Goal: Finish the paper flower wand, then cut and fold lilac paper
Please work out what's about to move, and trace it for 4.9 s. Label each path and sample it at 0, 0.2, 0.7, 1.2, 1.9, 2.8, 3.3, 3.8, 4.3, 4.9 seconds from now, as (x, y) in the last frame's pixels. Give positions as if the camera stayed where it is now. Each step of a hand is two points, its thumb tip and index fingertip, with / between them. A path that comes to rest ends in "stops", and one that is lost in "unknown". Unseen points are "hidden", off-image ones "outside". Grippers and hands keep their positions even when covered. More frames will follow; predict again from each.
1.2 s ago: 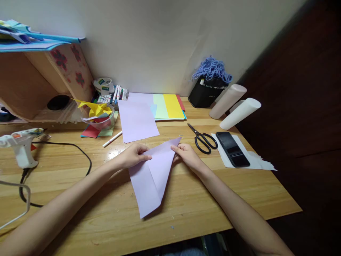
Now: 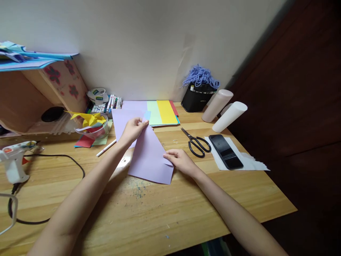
lilac paper folded into a triangle: (149, 158) (150, 155) (157, 152) (157, 165) (158, 169) (169, 154) (167, 157) (178, 161) (168, 150) (149, 120)
black scissors: (195, 142) (195, 142) (195, 142) (195, 142) (195, 142) (195, 142) (195, 142) (195, 142) (195, 142) (190, 136)
left hand: (151, 121)/(147, 126) (146, 120)/(142, 123) (139, 128)/(138, 126) (165, 148)/(164, 151) (166, 149)/(164, 153) unknown
right hand: (164, 156)/(167, 162) (166, 154)/(165, 159) (173, 147)/(172, 150) (171, 150)/(171, 154) (172, 149)/(171, 151) (183, 140)/(183, 142) (181, 142)/(180, 144) (183, 141)/(182, 143) (194, 136)/(190, 137) (187, 141)/(191, 141)

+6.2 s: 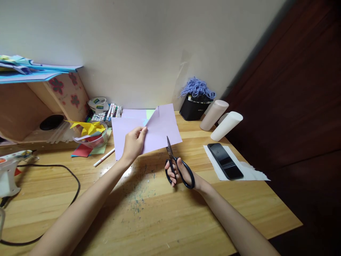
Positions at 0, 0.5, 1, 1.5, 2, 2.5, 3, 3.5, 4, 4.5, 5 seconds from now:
lilac paper folded into a triangle: (159, 132) (158, 131) (159, 134) (160, 136) (159, 137) (161, 142) (160, 142) (162, 144) (162, 145) (158, 153) (159, 154)
left hand: (146, 129)/(148, 135) (146, 129)/(147, 135) (148, 131)/(149, 138) (149, 133)/(150, 140) (149, 133)/(149, 141) (154, 136)/(154, 144) (153, 137)/(153, 145) (157, 139)/(156, 147) stops
right hand: (179, 158)/(167, 169) (176, 159)/(168, 168) (179, 157)/(167, 170) (174, 159)/(167, 169) (169, 160)/(168, 169) (176, 156)/(168, 169) (170, 157)/(168, 168) (177, 154)/(168, 168) (175, 156)/(170, 166) (176, 158)/(167, 173) (173, 159)/(167, 169)

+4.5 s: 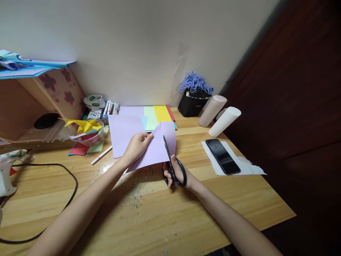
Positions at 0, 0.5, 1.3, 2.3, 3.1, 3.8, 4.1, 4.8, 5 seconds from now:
lilac paper folded into a triangle: (156, 149) (156, 150) (159, 154) (154, 166) (155, 169) (155, 170) (156, 168) (184, 135) (184, 135)
black scissors: (172, 163) (172, 163) (175, 161) (172, 166) (172, 164) (172, 162) (171, 161) (201, 142) (202, 141)
lilac paper strip: hidden hidden hidden hidden hidden (171, 147) (171, 147) (169, 164) (169, 164)
left hand: (154, 136)/(152, 144) (156, 137)/(153, 146) (159, 139)/(153, 149) (158, 138)/(154, 148) (161, 140)/(157, 151) (163, 141)/(159, 152) (162, 141)/(159, 152) (124, 130)/(115, 126) (120, 131)/(110, 129)
right hand: (173, 154)/(164, 169) (170, 156)/(164, 166) (173, 156)/(166, 168) (172, 159)/(163, 178) (170, 159)/(163, 177) (170, 157)/(164, 174) (169, 157)/(165, 172) (188, 139)/(192, 143) (190, 139)/(194, 144)

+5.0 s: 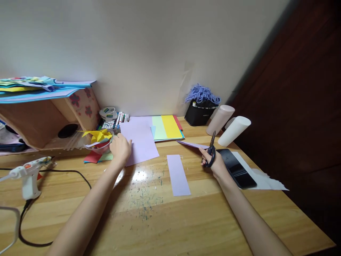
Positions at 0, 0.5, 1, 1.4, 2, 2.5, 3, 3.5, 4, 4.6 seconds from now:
lilac paper sheet: (141, 142) (143, 146) (147, 145) (145, 145) (145, 146) (145, 146) (142, 144) (167, 149) (185, 177) (180, 178)
black scissors: (211, 151) (204, 150) (203, 152) (206, 154) stops
lilac paper strip: (178, 174) (178, 174) (178, 174) (177, 170) (174, 152) stops
left hand: (131, 140)/(122, 138) (132, 143)/(124, 139) (134, 141)/(127, 133) (132, 140)/(130, 135) (131, 140)/(132, 133) (132, 139)/(131, 133) (130, 138)/(129, 134) (150, 137)/(149, 136) (163, 166)/(164, 155) (161, 162)/(162, 150)
right hand: (199, 149)/(203, 154) (203, 152)/(207, 154) (202, 155)/(205, 152) (178, 174)/(176, 156) (185, 157)/(181, 148) (186, 156)/(182, 149) (186, 156)/(181, 150) (196, 150)/(188, 145) (191, 160)/(185, 152) (183, 178)/(175, 174)

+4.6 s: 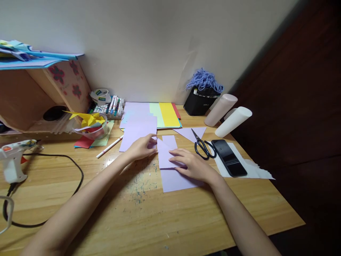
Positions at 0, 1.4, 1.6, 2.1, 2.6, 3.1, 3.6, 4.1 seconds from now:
lilac paper sheet: (175, 166) (177, 170) (176, 159) (167, 174) (163, 172) (165, 172) (163, 172) (162, 169)
left hand: (156, 150)/(158, 137) (162, 148)/(164, 141) (167, 147)/(163, 142) (171, 155)/(163, 159) (168, 157)/(156, 157) (169, 156)/(160, 158) (169, 153)/(163, 159) (168, 151)/(161, 157)
right hand: (178, 166)/(170, 161) (177, 156)/(177, 154) (183, 149)/(182, 148) (182, 148)/(180, 151) (180, 148)/(181, 151) (183, 146)/(185, 149) (188, 142)/(186, 143) (192, 140)/(190, 137)

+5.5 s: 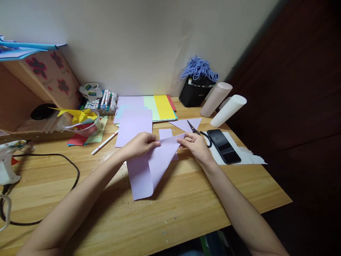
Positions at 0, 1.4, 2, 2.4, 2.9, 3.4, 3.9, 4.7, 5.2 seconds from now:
lilac paper sheet: (151, 163) (154, 165) (152, 178) (146, 152) (150, 144) (156, 140) (159, 145) (171, 126) (162, 122)
left hand: (160, 144)/(153, 149) (161, 143)/(155, 149) (168, 140)/(158, 144) (149, 119)/(146, 125) (147, 122)/(145, 128) (153, 134)/(152, 134) (154, 131)/(154, 133) (165, 139)/(165, 146) (153, 131)/(150, 140)
right hand: (178, 139)/(178, 138) (171, 142)/(170, 147) (160, 148)/(163, 153) (159, 149)/(161, 154) (165, 147)/(168, 150) (170, 149)/(172, 150) (171, 142)/(173, 148) (179, 133)/(180, 138) (194, 130)/(192, 134)

